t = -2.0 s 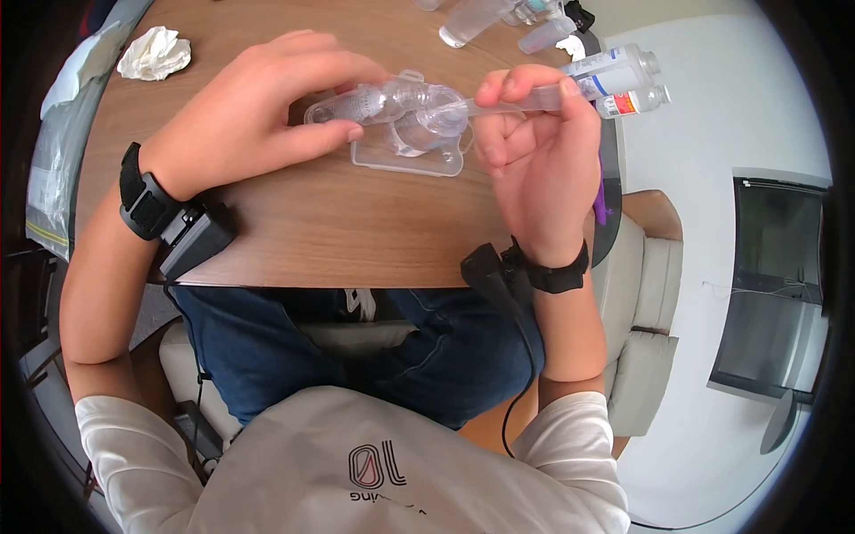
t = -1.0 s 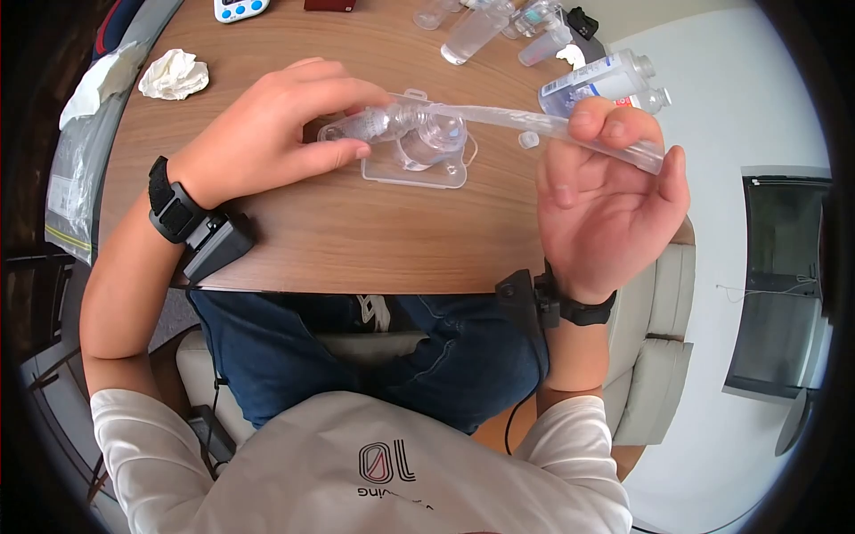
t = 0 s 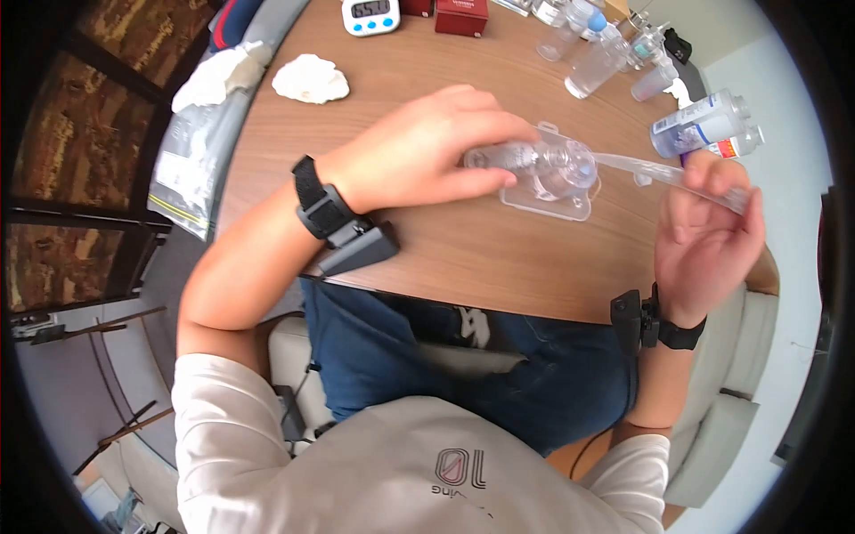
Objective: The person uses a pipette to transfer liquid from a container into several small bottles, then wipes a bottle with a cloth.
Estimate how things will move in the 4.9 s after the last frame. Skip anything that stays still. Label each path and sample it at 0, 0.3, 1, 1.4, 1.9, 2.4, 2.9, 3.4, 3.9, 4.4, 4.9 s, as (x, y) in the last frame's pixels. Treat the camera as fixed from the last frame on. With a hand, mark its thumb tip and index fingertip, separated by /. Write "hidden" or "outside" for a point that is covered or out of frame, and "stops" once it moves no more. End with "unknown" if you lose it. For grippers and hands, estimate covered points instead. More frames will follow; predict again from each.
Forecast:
clear plastic pipette: (664, 174) (624, 163) (626, 163) (624, 163) (626, 163) (630, 167) (690, 198) (679, 193) (675, 193) (649, 173) (627, 165)
small clear bottle: (508, 156) (519, 156) (526, 155) (523, 155) (523, 155) (525, 155) (525, 157) (524, 157) (523, 157) (528, 150) (511, 144)
left hand: (505, 177)/(530, 138) (511, 185)/(538, 143) (507, 177)/(531, 137) (506, 178)/(529, 138) (508, 179)/(532, 139) (506, 177)/(532, 137) (506, 179)/(533, 142) (508, 180)/(532, 139) (507, 179)/(533, 139) (509, 177)/(533, 132) (496, 167)/(509, 126)
right hand: (767, 204)/(727, 193) (683, 148)/(636, 149) (679, 141)/(631, 149) (680, 141)/(629, 148) (681, 145)/(629, 149) (677, 148)/(635, 162) (775, 225)/(738, 232) (777, 237)/(716, 224) (772, 228)/(711, 222) (723, 171)/(680, 176) (676, 143)/(629, 155)

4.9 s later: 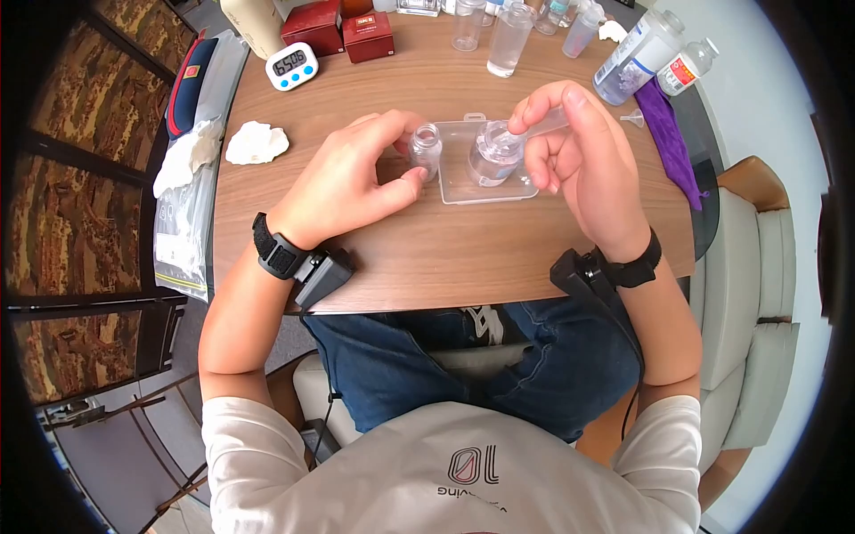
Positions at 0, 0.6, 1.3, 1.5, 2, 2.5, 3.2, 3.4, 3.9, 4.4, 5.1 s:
clear plastic pipette: (529, 129) (529, 131) (534, 129) (544, 126) (593, 132) (573, 131) (550, 127) (531, 129) stops
right hand: (574, 86)/(530, 119) (572, 86)/(528, 120) (582, 90)/(536, 119) (586, 92)/(545, 122) (713, 120)/(664, 141) (711, 122)/(639, 146) (654, 90)/(596, 108) (599, 85)/(538, 115) (595, 86)/(542, 112) (595, 86)/(540, 114) (576, 96)/(533, 125)

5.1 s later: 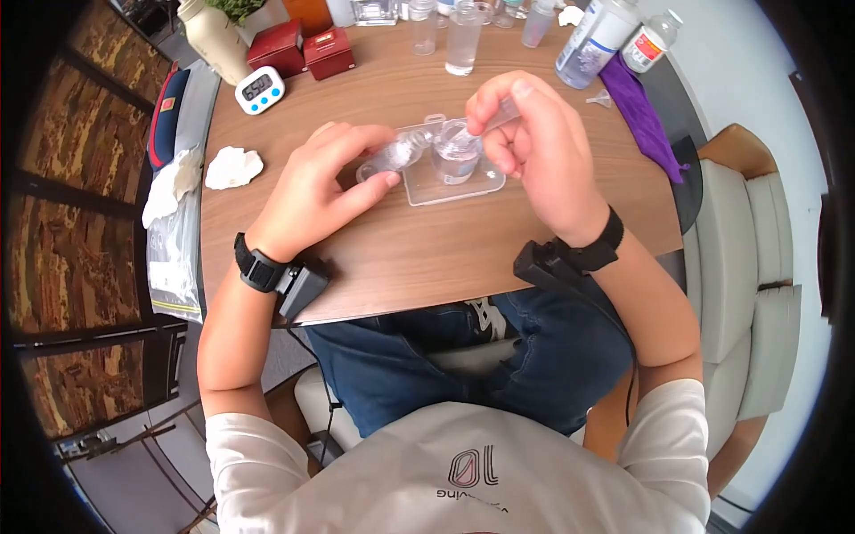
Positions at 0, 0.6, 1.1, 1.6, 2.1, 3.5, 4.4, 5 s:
clear plastic pipette: (484, 124) (533, 125) (502, 134) (495, 135) (494, 123) (468, 150) (475, 151) (480, 151)
left hand: (388, 180)/(388, 142) (392, 182)/(394, 144) (391, 187)/(395, 145) (388, 184)/(392, 145) (381, 171)/(373, 137) (371, 161)/(365, 120) (382, 174)/(381, 137) (383, 181)/(387, 144)
right hand: (522, 80)/(483, 115) (672, 95)/(605, 122) (672, 110)/(559, 132) (638, 109)/(553, 128) (571, 69)/(510, 100) (532, 71)/(487, 113) unknown

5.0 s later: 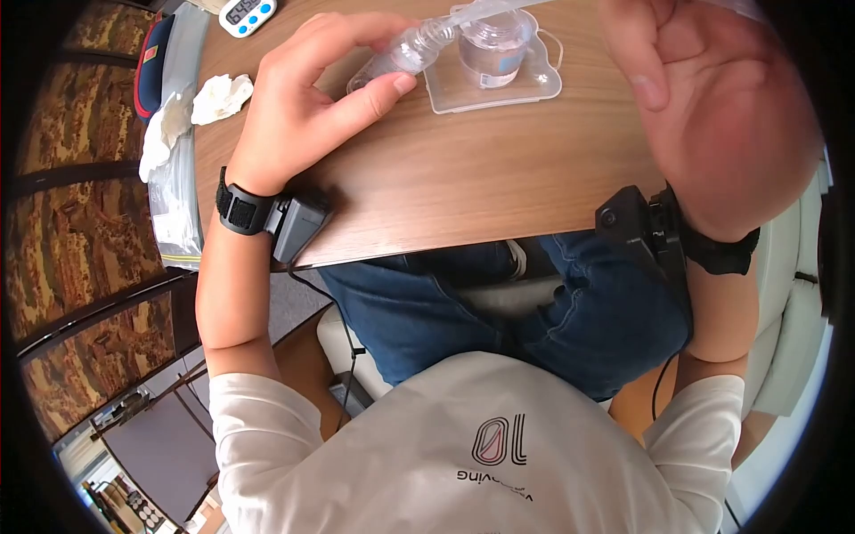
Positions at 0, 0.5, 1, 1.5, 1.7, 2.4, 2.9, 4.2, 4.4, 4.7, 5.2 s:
clear plastic pipette: (534, 1) outside (523, 3) (502, 10) (503, 10) (508, 8) hidden outside outside outside (522, 3)
small clear bottle: (403, 55) (404, 56) (388, 47) (386, 48) (387, 48) (389, 50) (410, 54) (407, 56) (408, 56) (396, 48) (388, 47)
left hand: (392, 80)/(395, 34) (403, 81)/(404, 28) (383, 69)/(378, 19) (379, 71)/(375, 20) (380, 69)/(374, 21) (384, 72)/(378, 23) (399, 83)/(396, 35) (406, 83)/(407, 32) (407, 85)/(408, 33) (390, 74)/(380, 29) (380, 65)/(372, 15)

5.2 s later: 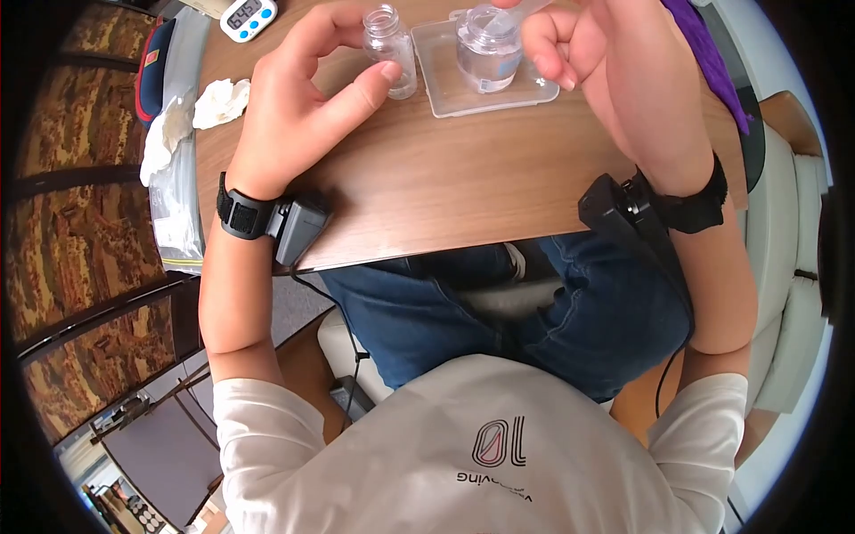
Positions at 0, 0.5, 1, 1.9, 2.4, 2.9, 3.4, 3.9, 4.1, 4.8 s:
clear plastic pipette: (524, 8) (525, 5) outside outside outside (675, 4) (688, 11) (698, 17) (692, 16) (698, 24)
small clear bottle: (390, 51) (387, 48) (399, 50) (404, 57) (340, 27) (189, 88) (199, 96) (347, 26) (355, 38) (355, 136)
crumpled white tissue: (220, 104) (220, 104) (220, 104) (220, 104) (220, 104) (220, 104) (229, 103) (403, 48) (408, 61) (414, 152)
left hand: (383, 70)/(374, 19) (380, 68)/(371, 16) (392, 77)/(391, 29) (404, 82)/(403, 31) (304, 24)/outside (188, 86)/(170, 75) (196, 97)/(186, 82) (349, 39)/(328, 8) (359, 54)/(334, 18) (362, 152)/(336, 100)

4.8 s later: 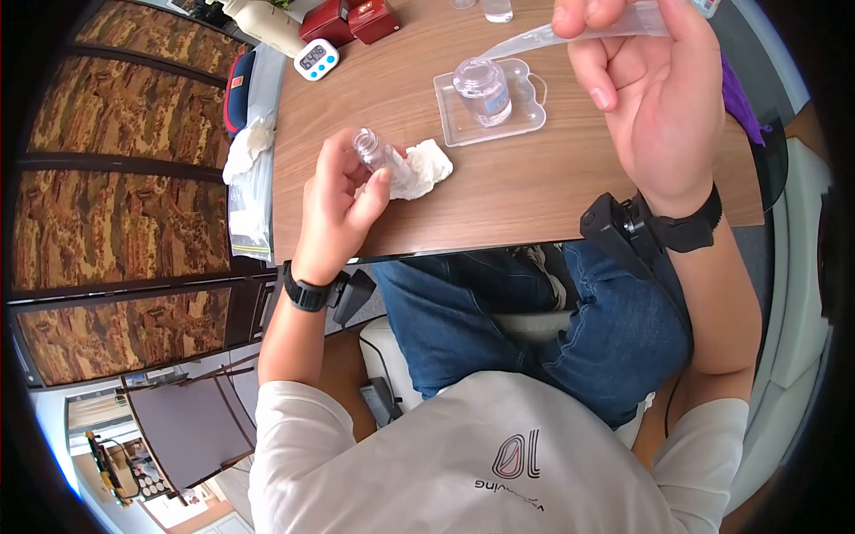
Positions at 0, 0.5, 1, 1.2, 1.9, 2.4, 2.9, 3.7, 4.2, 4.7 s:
clear plastic pipette: (570, 31) (560, 33) (560, 35) (554, 33) (562, 32) (551, 35) (555, 36) (541, 38) (544, 40) (543, 46)
small clear bottle: (383, 158) (374, 98) (336, 90) (305, 118) (310, 149) stops
crumpled white tissue: (421, 170) (410, 115) (375, 96) (373, 92) (373, 92) (401, 87) (418, 104) (406, 99) (431, 167) (413, 124)
left hand: (389, 170)/(374, 132) (379, 109)/(361, 84) (332, 93)/(320, 77) (303, 123)/(290, 107) (306, 185)/(289, 172) (388, 100)/(390, 84) (404, 122)/(422, 104) (397, 111)/(402, 92) (416, 195)/(441, 166) (407, 141)/(411, 126)
right hand: outside/(616, 15) outside/(608, 12) outside/(604, 18) outside/(599, 13) outside/(607, 10) outside/(603, 20) outside/(612, 16) outside/(592, 14) outside/(596, 18) outside/(589, 25)

